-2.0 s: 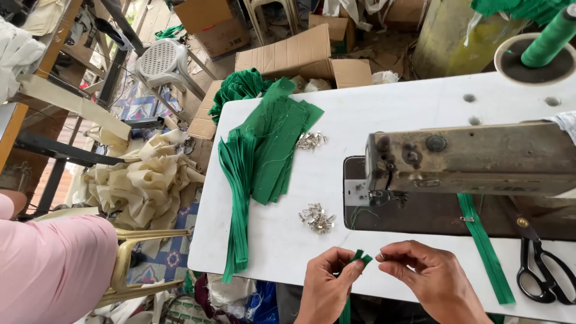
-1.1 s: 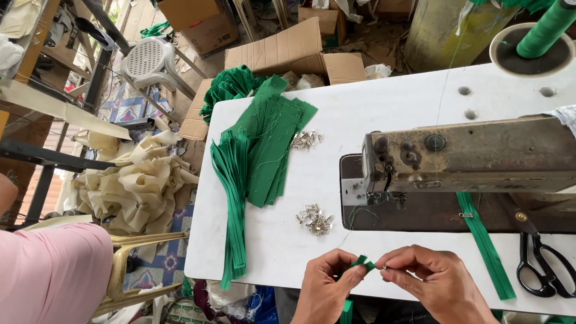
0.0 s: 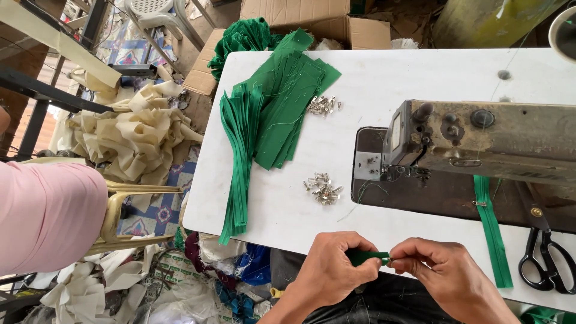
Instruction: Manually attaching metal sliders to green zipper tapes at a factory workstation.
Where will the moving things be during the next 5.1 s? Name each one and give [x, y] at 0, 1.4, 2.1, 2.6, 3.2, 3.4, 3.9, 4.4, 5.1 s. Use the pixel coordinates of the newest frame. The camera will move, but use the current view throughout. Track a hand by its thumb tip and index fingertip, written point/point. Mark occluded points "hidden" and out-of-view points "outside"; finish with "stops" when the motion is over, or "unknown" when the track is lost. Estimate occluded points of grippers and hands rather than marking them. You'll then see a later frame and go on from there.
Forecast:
green zipper tape: [364, 257] [380, 261] [394, 269] [393, 274] [390, 269] [389, 268] [387, 267] [383, 266] [377, 269]
small metal zipper slider: [390, 260] [404, 255] [405, 260] [400, 264] [398, 256] [396, 257] [393, 258] [387, 259] hidden
left hand: [378, 262]/[375, 259] [399, 259]/[397, 259] [396, 261]/[395, 254] [396, 265]/[399, 259] [391, 253]/[389, 255] [390, 253]/[388, 258] [386, 261]/[385, 255] [382, 257]/[381, 256] [378, 256]/[376, 257]
right hand: [396, 262]/[391, 265] [409, 260]/[413, 258] [420, 265]/[409, 259] [415, 270]/[404, 264] [406, 266]/[404, 260] [405, 266]/[403, 266] [402, 263]/[403, 270] [397, 263]/[395, 266] [388, 269]/[387, 263]

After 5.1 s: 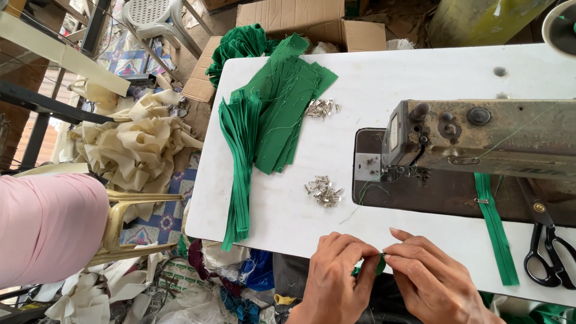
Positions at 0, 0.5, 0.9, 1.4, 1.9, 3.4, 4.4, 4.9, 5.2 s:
green zipper tape: [378, 267] [377, 272] [373, 275] [386, 265] [383, 267] [388, 277] [389, 270] stops
small metal zipper slider: hidden hidden hidden hidden [389, 254] [370, 235] [386, 242] stops
left hand: [379, 254]/[377, 255] [380, 256]/[378, 254] [376, 256]/[376, 255] [391, 247]/[391, 250] [381, 250]/[383, 255] [369, 229]/[370, 238] [380, 235]/[383, 241] stops
right hand: [389, 266]/[388, 260] [389, 266]/[388, 263] [386, 263]/[386, 264] [399, 255]/[396, 260] [396, 259]/[400, 257] [400, 246]/[407, 240] [396, 252]/[410, 237] stops

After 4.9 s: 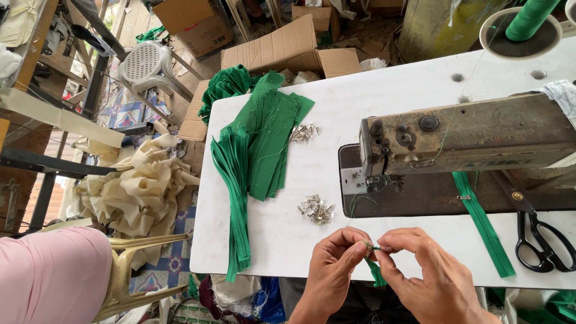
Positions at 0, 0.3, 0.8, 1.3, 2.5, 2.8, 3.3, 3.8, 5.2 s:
green zipper tape: [377, 274] [375, 273] [372, 273] [365, 274] [372, 274] [373, 275] [377, 278] [376, 281] [369, 286]
small metal zipper slider: [370, 248] [368, 247] [367, 249] [369, 253] [367, 251] [368, 251] [371, 250] [373, 257] [355, 256]
left hand: [364, 244]/[368, 247] [363, 244]/[367, 247] [362, 243]/[366, 248] [363, 247]/[367, 250] [363, 250]/[365, 248] [365, 252]/[367, 248] [368, 249]/[369, 250] [373, 255]/[373, 254] [349, 251]/[356, 258]
right hand: [380, 251]/[386, 238] [380, 255]/[385, 240] [377, 254]/[388, 242] [377, 251]/[370, 254] [374, 260]/[370, 258] [377, 259]/[374, 257] [377, 260]/[371, 247] [378, 260]/[376, 259] [373, 265]/[370, 257]

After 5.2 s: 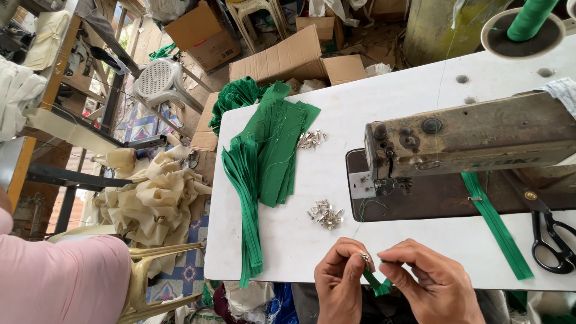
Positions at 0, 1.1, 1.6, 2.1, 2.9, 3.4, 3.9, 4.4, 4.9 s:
green zipper tape: [380, 288] [384, 285] [386, 289] [390, 290] [393, 290] [392, 289] [389, 287] [389, 290] [394, 293]
small metal zipper slider: [365, 258] [372, 259] [374, 262] [378, 265] stops
left hand: [359, 253]/[366, 261] [366, 254]/[371, 259] [368, 257]/[371, 264] [372, 258]/[374, 269] [374, 259]/[375, 269] [372, 257]/[374, 267] stops
right hand: [384, 268]/[381, 260] [385, 271]/[390, 242] [387, 275]/[392, 242] [389, 270]/[385, 246] [391, 270]/[387, 250] [391, 271]/[390, 246] [391, 275]/[400, 259] [393, 277]/[401, 254] [389, 268]/[398, 255]

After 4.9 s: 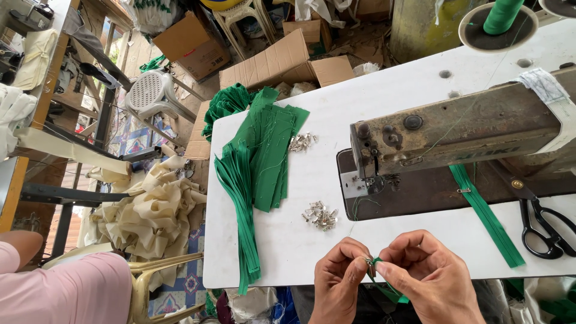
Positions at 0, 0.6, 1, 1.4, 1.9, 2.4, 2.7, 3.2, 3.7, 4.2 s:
green zipper tape: [387, 290] [377, 283] [379, 281] [379, 280] [377, 278] [378, 279] [381, 286] stops

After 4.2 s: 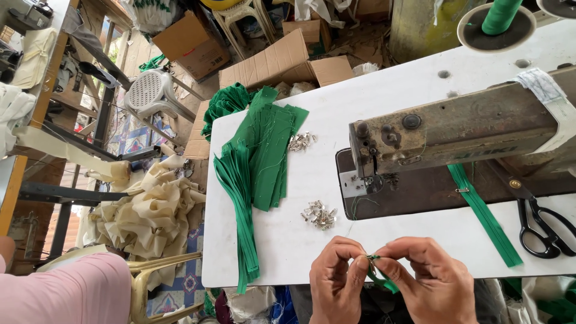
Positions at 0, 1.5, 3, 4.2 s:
green zipper tape: [383, 283] [366, 277] [369, 276] [364, 267]
right hand: [381, 262]/[386, 252] [372, 252]/[379, 261] [376, 245]/[394, 249] [379, 247]/[371, 232]

